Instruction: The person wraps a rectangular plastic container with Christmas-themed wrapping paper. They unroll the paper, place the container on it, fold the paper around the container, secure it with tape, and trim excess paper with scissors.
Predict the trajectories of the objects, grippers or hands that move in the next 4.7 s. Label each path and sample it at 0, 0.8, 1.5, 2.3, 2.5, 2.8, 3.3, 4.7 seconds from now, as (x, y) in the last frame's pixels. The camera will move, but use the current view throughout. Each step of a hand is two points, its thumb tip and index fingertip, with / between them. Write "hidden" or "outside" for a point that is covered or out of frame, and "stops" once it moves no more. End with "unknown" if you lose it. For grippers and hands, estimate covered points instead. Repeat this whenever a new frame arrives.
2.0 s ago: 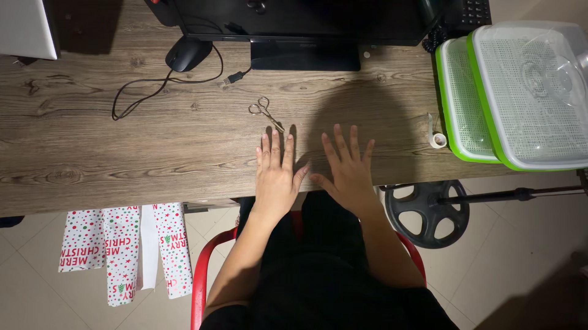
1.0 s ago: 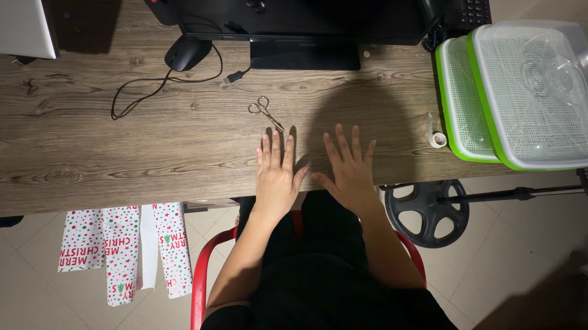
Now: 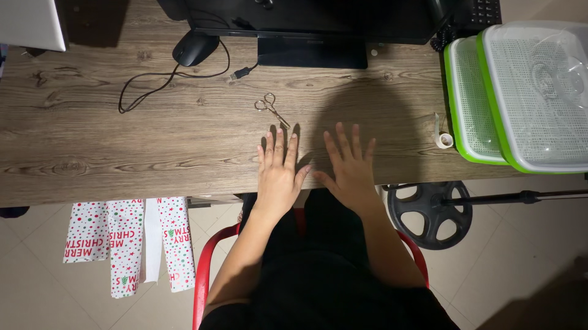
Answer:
Christmas wrapping paper sheet: (177, 243) (177, 243) (186, 230) (195, 278) (249, 245) (327, 195) (351, 144) (316, 97)
left hand: (310, 166)/(294, 135) (222, 189)/(216, 186) (199, 220)/(156, 195) (149, 255)/(141, 226) (192, 242)/(167, 203) (220, 211)/(188, 184) (255, 169)/(258, 142) (282, 70)/(278, 36)
right hand: (312, 173)/(328, 133) (237, 197)/(232, 183) (209, 218)/(190, 199) (189, 257)/(191, 241) (214, 235)/(214, 216) (306, 170)/(297, 159) (438, 120)/(430, 102) (338, 144)/(335, 139)

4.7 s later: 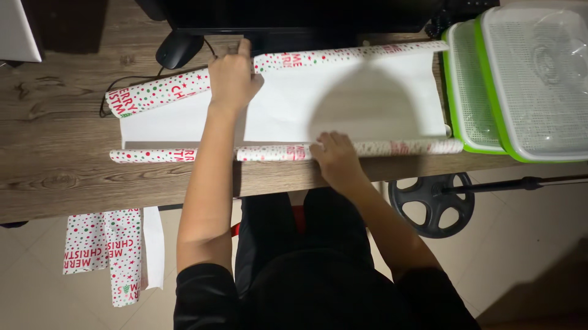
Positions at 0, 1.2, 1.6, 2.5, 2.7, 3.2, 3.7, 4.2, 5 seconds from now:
Christmas wrapping paper sheet: (285, 105) (275, 145) (276, 138) (276, 123) (274, 125) (278, 120) (277, 121) (278, 114) (276, 114)
green plastic container with clear lid: (540, 82) (540, 82) (540, 82) (540, 82) (540, 82) (552, 78) (528, 77) (338, 114) (323, 111)
left hand: (253, 76)/(245, 42) (274, 171)/(277, 155) (283, 148)/(276, 135) (288, 129)/(304, 101) (294, 129)/(302, 104) (307, 127)/(304, 92) (306, 128)/(302, 93) (247, 75)/(259, 64) (287, 187)/(244, 133)
right hand: (316, 149)/(312, 145) (322, 166)/(319, 154) (312, 167)/(317, 142) (468, 132)/(456, 129) (520, 123)/(481, 130) (568, 123)/(548, 128) (526, 142)/(525, 126) (423, 147)/(409, 131) (400, 121)/(394, 122)

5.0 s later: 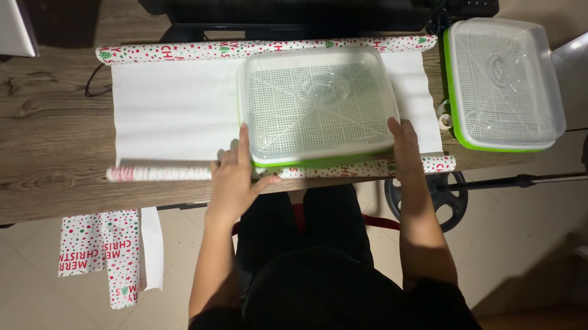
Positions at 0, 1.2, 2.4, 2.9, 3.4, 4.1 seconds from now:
Christmas wrapping paper sheet: (271, 110) (275, 112) (272, 116) (271, 121) (267, 122) (272, 118)
green plastic container with clear lid: (318, 106) (307, 91) stops
small roll of tape: (445, 121) (445, 121) hidden hidden (424, 104) (327, 125)
left hand: (282, 182)/(239, 127) (272, 142)/(265, 119) (323, 150)/(329, 127) (318, 144)/(331, 128) (315, 145)/(328, 133) (318, 133)/(319, 118)
right hand: (392, 119)/(386, 121) (364, 133)/(365, 106) (427, 103)/(427, 101) (431, 121)/(432, 119) (407, 103)/(404, 99) (326, 140)/(330, 126)

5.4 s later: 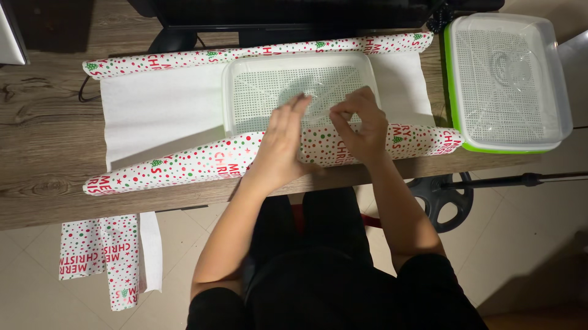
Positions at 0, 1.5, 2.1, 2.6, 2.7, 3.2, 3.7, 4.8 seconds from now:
Christmas wrapping paper sheet: (268, 121) (260, 107) (268, 122) (270, 127) (267, 123) stops
green plastic container with clear lid: (301, 93) (300, 61) (302, 80) (303, 94) stops
small roll of tape: (353, 119) (325, 65) (314, 96) (321, 115) (325, 112) (341, 142) (344, 143) (332, 116)
small metal scissors: hidden hidden (229, 171) (268, 155) (278, 150) (289, 146) (292, 148) (296, 138)
left hand: (318, 165)/(306, 102) (269, 150)/(275, 138) (264, 168)/(269, 159) (289, 158)/(286, 154) (296, 141)/(290, 135) (321, 146)/(318, 141) (325, 156)/(320, 149) (325, 135)/(329, 121)
right hand: (332, 114)/(334, 109) (338, 139)/(324, 48) (325, 160)/(310, 87) (315, 162)/(317, 106) (316, 140)/(318, 104) (327, 148)/(320, 139) (333, 153)/(327, 141) (330, 135)/(346, 107)

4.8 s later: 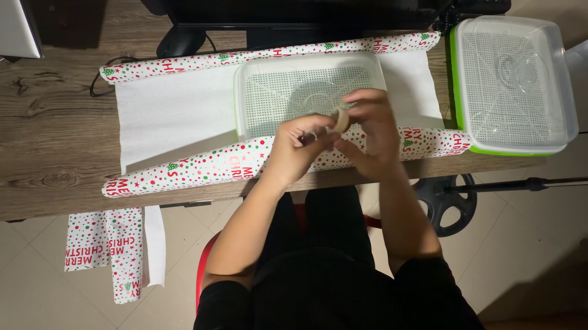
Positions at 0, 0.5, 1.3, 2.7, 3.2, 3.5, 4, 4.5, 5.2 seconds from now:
small roll of tape: (341, 119) (319, 93) (329, 114) (351, 117) (344, 108) (348, 111) (358, 108) (380, 119) hidden
small metal scissors: (304, 139) (306, 161) (384, 114) (374, 97) (356, 155) (366, 159) (360, 154) (410, 106) (429, 83)
left hand: (334, 137)/(338, 123) (318, 109)/(321, 102) (327, 146)/(326, 118) (332, 160)/(348, 136) (320, 154)/(342, 123) (324, 157)/(344, 125) (329, 157)/(357, 125) (350, 165)/(375, 131) (361, 162)/(372, 118)
right hand: (338, 138)/(356, 110) (309, 162)/(314, 150) (350, 121)/(363, 112) (342, 121)/(359, 89) (347, 175)/(350, 158) (362, 184)/(356, 162) (356, 176)/(371, 165) (385, 122)/(402, 119) (434, 93)/(434, 88)

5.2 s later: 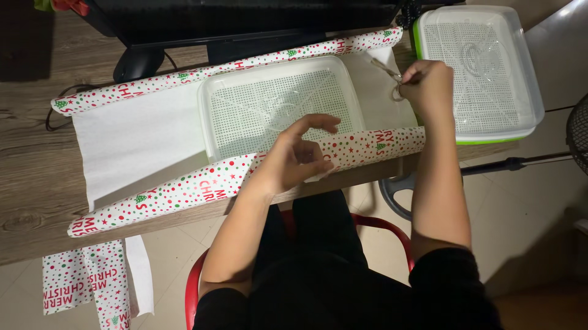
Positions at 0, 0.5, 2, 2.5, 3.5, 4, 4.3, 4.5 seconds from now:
small metal scissors: (392, 78) (386, 86) (387, 95) stops
left hand: (330, 169)/(336, 123) (320, 163)/(315, 115) (278, 169)/(277, 149) (274, 148)/(280, 120) (272, 151)/(280, 137) (281, 143)/(273, 140) stops
right hand: (401, 86)/(401, 81) (395, 97)/(404, 88) (304, 165)/(308, 94) (308, 144)/(310, 96) (297, 133)/(305, 124) (300, 133)/(304, 130) (299, 135)/(306, 138) (299, 137)/(306, 139)

